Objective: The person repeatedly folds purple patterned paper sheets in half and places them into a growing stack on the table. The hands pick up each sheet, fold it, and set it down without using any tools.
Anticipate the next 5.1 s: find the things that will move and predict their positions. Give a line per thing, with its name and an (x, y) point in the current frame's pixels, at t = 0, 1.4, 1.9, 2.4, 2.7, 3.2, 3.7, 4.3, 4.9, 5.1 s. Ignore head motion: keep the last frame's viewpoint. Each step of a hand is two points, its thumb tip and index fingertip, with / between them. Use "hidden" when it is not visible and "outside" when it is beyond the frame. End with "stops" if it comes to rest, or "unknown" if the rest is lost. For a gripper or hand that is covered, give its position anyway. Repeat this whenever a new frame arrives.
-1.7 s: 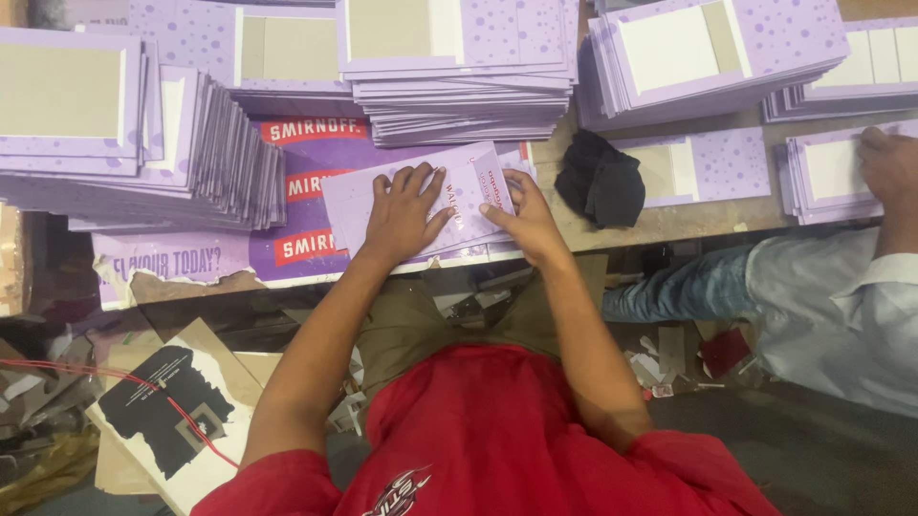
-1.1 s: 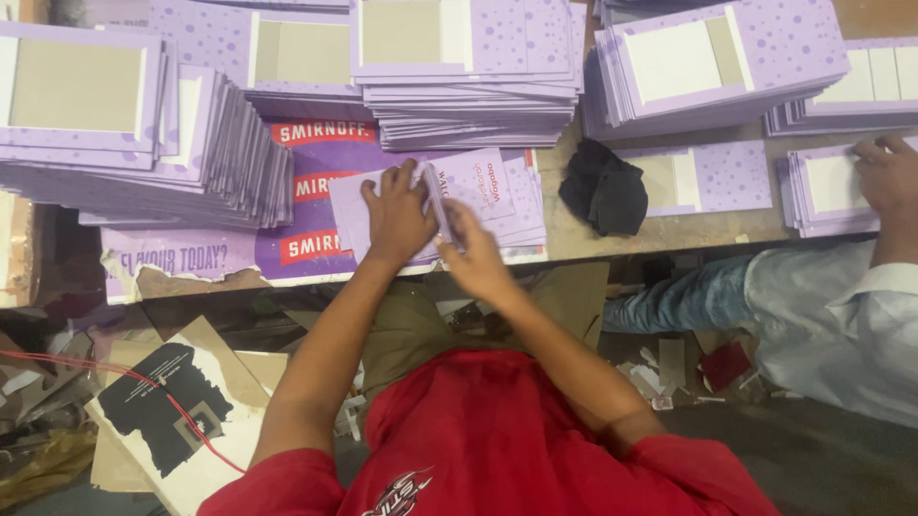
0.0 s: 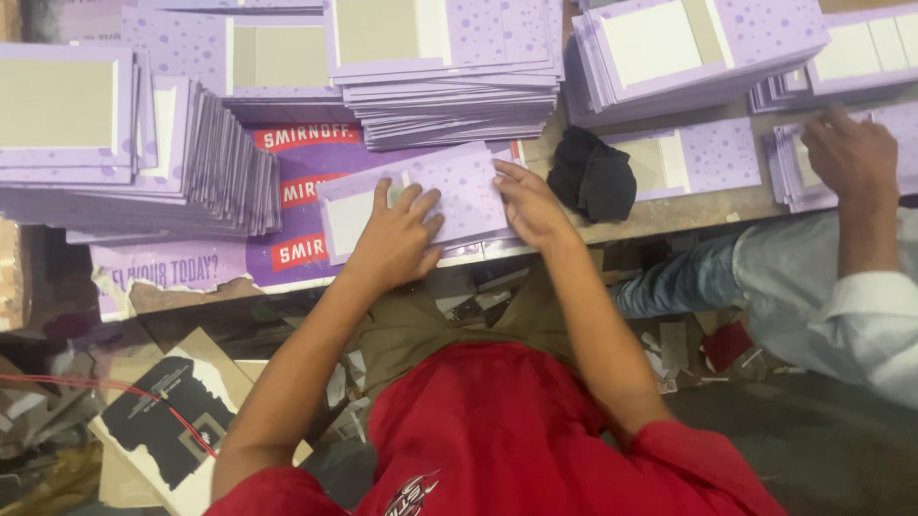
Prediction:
purple dotted folding card: (413, 205) (391, 212) (441, 195) (441, 9) (439, 33) stops
purple dotted folding card: (417, 165) (417, 165) (417, 165) (417, 165) (417, 165) (394, 199) (410, 222) (403, 229) (438, 232) (435, 223)
black cloth: (591, 175) (591, 175) (591, 175) (591, 175) (591, 175) (587, 157) (432, 220) (525, 205) (440, 222) (447, 191)
left hand: (435, 251)/(435, 221) (434, 237)/(421, 194) (440, 213)/(393, 154) (364, 3)/outside (377, 70)/(365, 60) (449, 248)/(431, 170) (440, 251)/(412, 163) (432, 238)/(426, 156) (438, 264)/(419, 191) (435, 256)/(404, 171)
right hand: (497, 180)/(489, 164) (427, 233)/(416, 184) (512, 198)/(506, 181) (539, 20)/(563, 3) (538, 151)/(553, 134) (587, 179)/(613, 147) (426, 236)/(437, 217) (537, 210)/(552, 201) (438, 243)/(453, 229) (451, 210)/(467, 200)

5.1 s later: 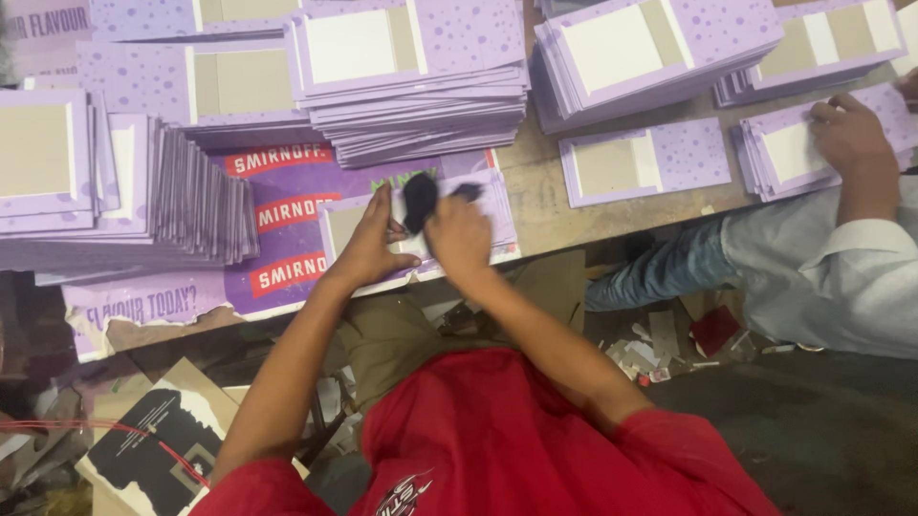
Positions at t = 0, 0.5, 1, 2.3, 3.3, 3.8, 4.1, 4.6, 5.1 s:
purple dotted folding card: (413, 229) (412, 238) (397, 236) (381, 237) (385, 234) (379, 234) (375, 233) (385, 225) (401, 218)
black cloth: (427, 201) (549, 170) stops
right hand: (433, 219)/(448, 208) (547, 169)/(573, 150) (453, 219)/(473, 203) (436, 199)/(466, 163) (439, 192)/(462, 163) (436, 186)/(464, 171) (439, 190)/(463, 168) (437, 194)/(462, 170) (428, 181)/(461, 165)

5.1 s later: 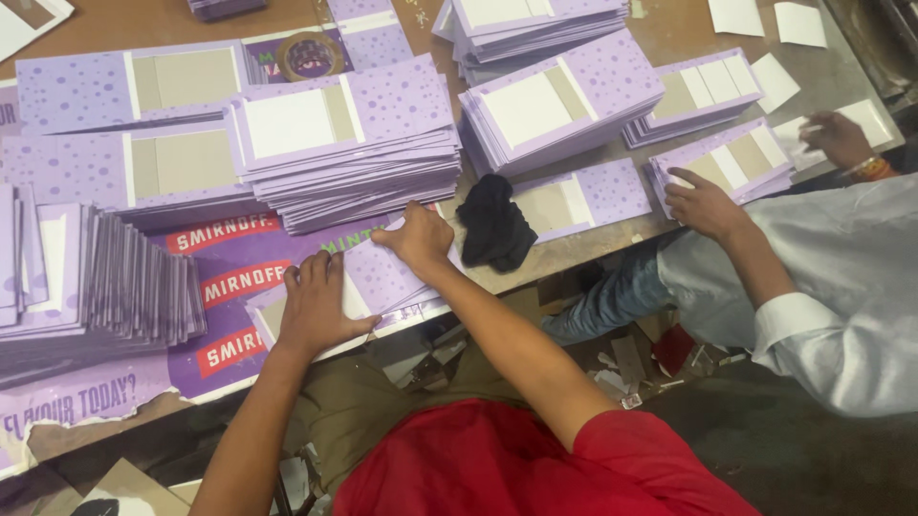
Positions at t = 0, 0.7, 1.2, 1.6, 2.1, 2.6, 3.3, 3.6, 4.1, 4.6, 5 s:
left hand: (378, 323)/(336, 255) (374, 320)/(330, 253) (377, 323)/(333, 259) (377, 322)/(335, 255) (380, 319)/(339, 255) (381, 314)/(339, 248) (384, 312)/(338, 249) (385, 311)/(336, 248) (384, 313)/(337, 249) (391, 313)/(360, 254) (395, 309)/(365, 262)
right hand: (375, 238)/(407, 221) (401, 275)/(419, 233) (397, 262)/(417, 237) (414, 280)/(422, 225) (416, 277)/(424, 231) (425, 285)/(421, 226) (390, 234)/(411, 220) (405, 259)/(413, 215) (422, 273)/(428, 246) (417, 259)/(416, 238) (414, 264)/(419, 239)

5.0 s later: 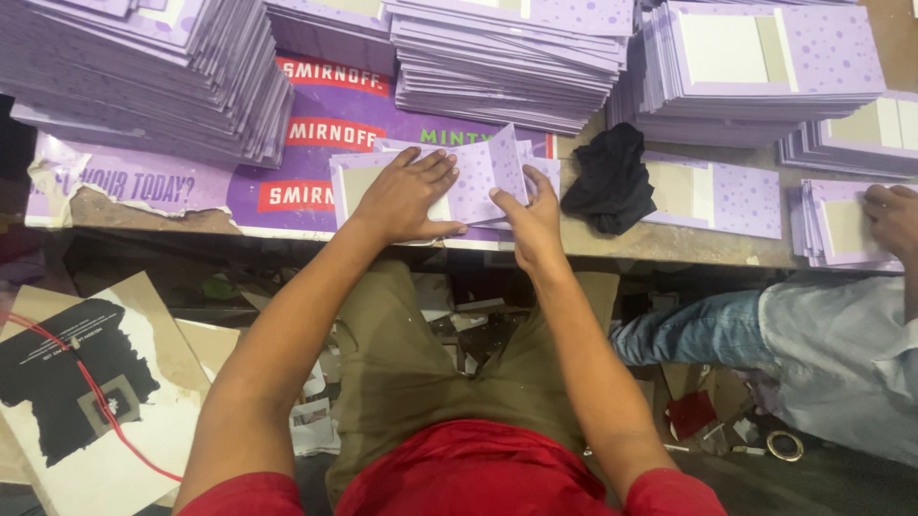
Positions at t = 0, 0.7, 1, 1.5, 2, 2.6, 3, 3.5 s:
purple dotted folding card: (430, 186) (419, 182) (410, 182) (428, 176) (435, 170) (428, 184) (433, 192) (409, 190)
left hand: (463, 229)/(450, 169) (440, 208)/(420, 146) (436, 205)/(420, 139) (436, 180)/(417, 140) (449, 194)/(453, 192) (469, 226)/(469, 168) (452, 186)/(445, 146) (447, 195)/(439, 145)
right hand: (499, 192)/(513, 171) (476, 200)/(476, 185) (457, 201)/(460, 196) (492, 197)/(480, 193) (563, 173)/(525, 160) (496, 167)/(512, 143) (510, 204)/(509, 182) (409, 243)/(410, 202)

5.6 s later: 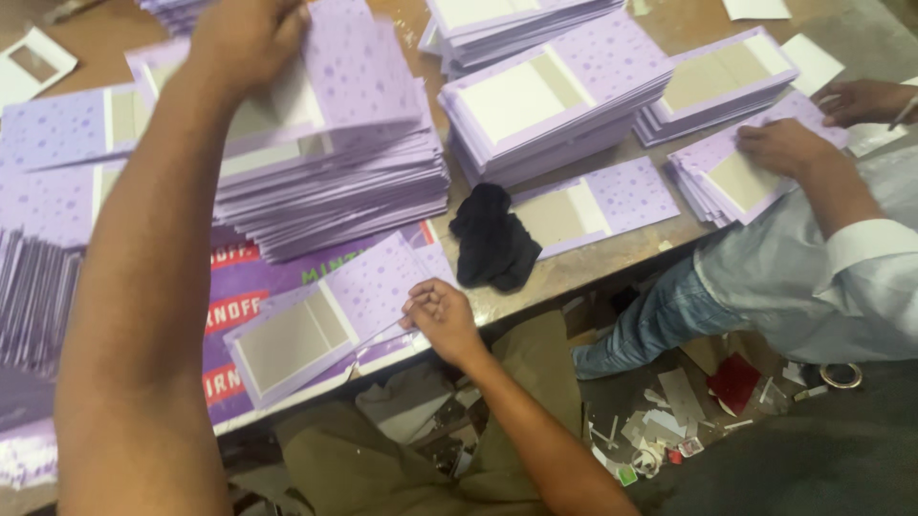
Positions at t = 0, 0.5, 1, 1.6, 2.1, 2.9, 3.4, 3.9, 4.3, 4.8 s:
purple dotted folding card: (273, 83) (310, 126) (311, 134) stops
left hand: (296, 19)/(290, 18) (326, 79)/(313, 58) (396, 345)/(349, 275) (394, 346)/(352, 275) stops
right hand: (410, 305)/(410, 296) (413, 305)/(412, 294) (414, 296)/(414, 290) (415, 289)/(433, 270) (390, 278)/(416, 251) (401, 306)/(423, 266) (380, 270)/(402, 235) (401, 312)/(417, 247) (381, 271)/(402, 226) (410, 318)/(430, 270)

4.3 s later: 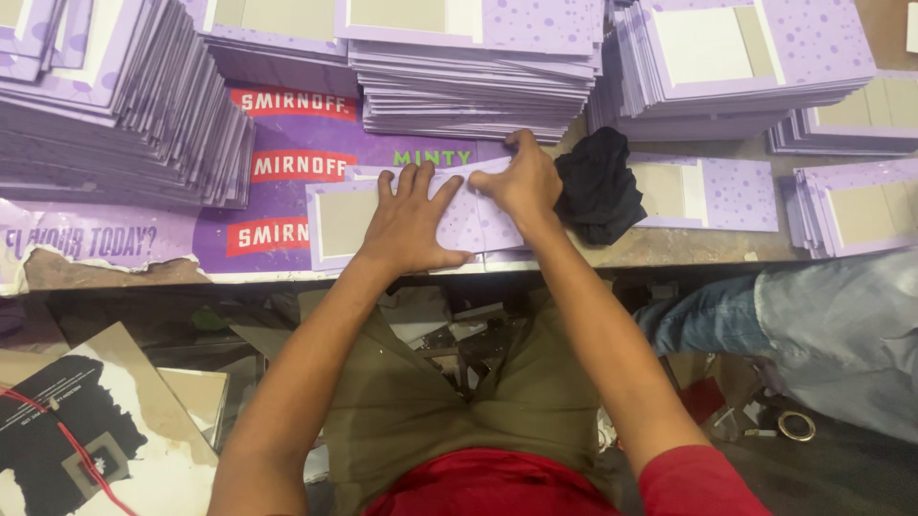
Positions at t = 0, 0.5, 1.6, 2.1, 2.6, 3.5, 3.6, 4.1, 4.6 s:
right hand: (474, 182)/(511, 144) (486, 239)/(522, 200) (491, 247)/(520, 189) (492, 242)/(515, 192) (486, 243)/(520, 192) (466, 182)/(519, 137) (467, 184)/(521, 139) (484, 246)/(529, 192) (492, 241)/(528, 201)

